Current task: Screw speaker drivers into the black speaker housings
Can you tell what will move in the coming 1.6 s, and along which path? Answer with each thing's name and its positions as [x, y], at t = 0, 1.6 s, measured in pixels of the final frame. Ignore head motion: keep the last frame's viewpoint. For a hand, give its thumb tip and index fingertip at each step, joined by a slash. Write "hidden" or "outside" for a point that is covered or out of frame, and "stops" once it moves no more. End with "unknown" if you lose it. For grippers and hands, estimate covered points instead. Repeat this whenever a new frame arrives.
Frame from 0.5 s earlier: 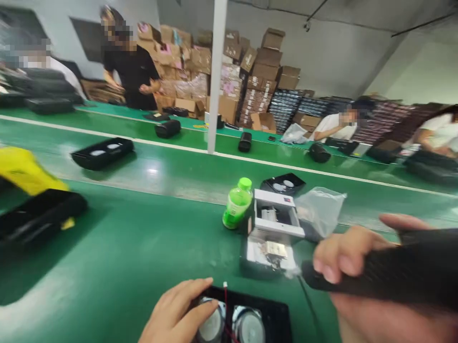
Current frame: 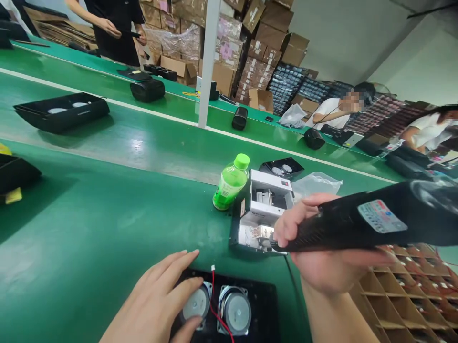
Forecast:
black electric screwdriver: [361, 221] [369, 274]
left hand: [190, 304]/[201, 280] [229, 327]/[242, 297]
right hand: [425, 264]/[307, 204] outside/[338, 238]

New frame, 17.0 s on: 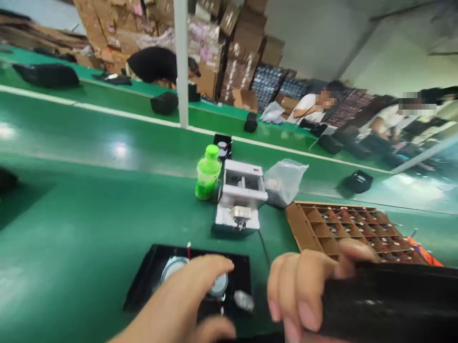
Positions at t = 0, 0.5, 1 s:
black electric screwdriver: hidden [288, 285] [275, 284]

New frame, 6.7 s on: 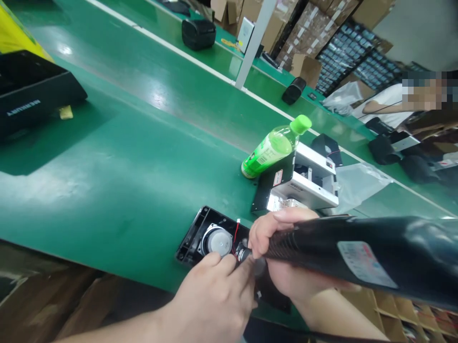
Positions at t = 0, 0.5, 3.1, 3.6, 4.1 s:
black electric screwdriver: [351, 250] outside outside outside outside
left hand: [259, 290]/[253, 276] [263, 279]/[259, 278] [238, 285]/[243, 253] [235, 257]/[242, 252] [228, 254]/[237, 246]

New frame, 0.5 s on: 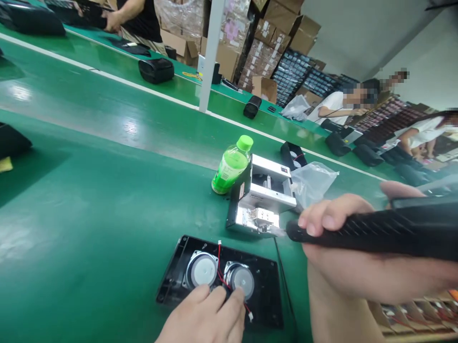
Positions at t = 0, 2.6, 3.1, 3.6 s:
black electric screwdriver: [390, 230] outside [350, 334] [365, 199]
left hand: [241, 304]/[239, 303] [218, 319]/[219, 280] [206, 287]/[214, 279] [206, 284]/[214, 272]
right hand: outside/[385, 184] outside outside/[315, 319] [419, 212]/[318, 176]

